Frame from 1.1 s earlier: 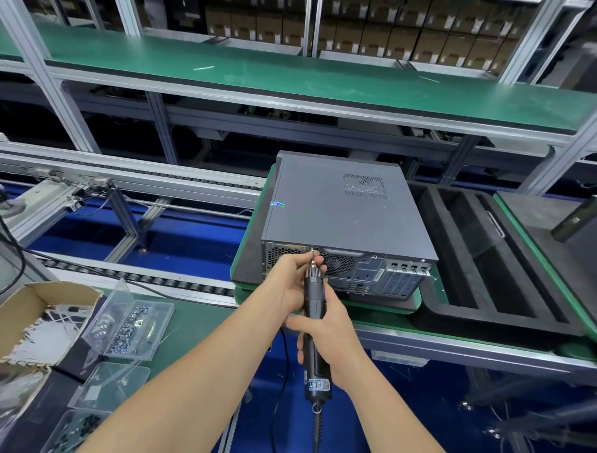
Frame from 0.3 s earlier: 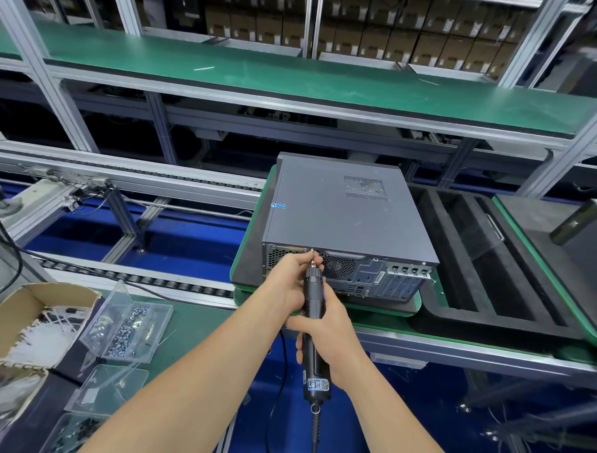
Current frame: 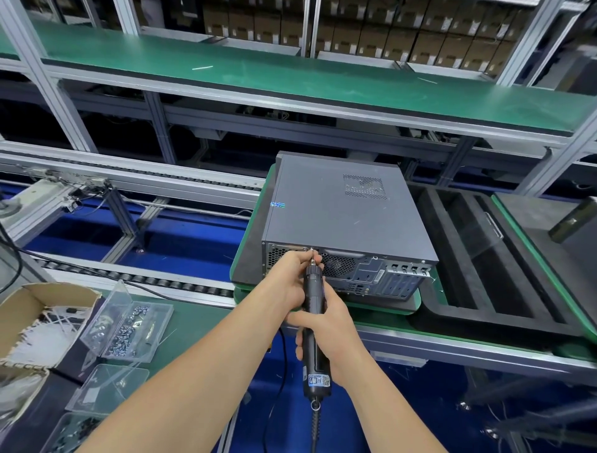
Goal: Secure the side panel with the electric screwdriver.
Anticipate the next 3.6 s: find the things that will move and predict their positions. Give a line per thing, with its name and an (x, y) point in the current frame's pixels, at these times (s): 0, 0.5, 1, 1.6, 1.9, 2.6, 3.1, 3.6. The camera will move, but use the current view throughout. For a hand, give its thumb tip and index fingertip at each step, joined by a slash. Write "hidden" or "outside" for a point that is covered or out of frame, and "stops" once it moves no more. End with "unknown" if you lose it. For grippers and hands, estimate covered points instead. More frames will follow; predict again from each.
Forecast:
black electric screwdriver: (315, 326) (311, 327) (311, 325) (316, 327) (280, 345) (177, 382) (175, 386) (179, 369)
left hand: (317, 256)/(320, 256) (309, 241)/(311, 257) (307, 241)/(308, 254) (313, 251)/(323, 274) (278, 291)/(291, 309) (177, 372)/(177, 352) (188, 365)/(191, 347) (249, 324)/(254, 324)
right hand: (285, 324)/(299, 283) (279, 321)/(301, 273) (276, 317)/(302, 274) (290, 315)/(309, 289) (264, 319)/(278, 316) (180, 375)/(188, 359) (202, 362)/(197, 354) (262, 325)/(263, 325)

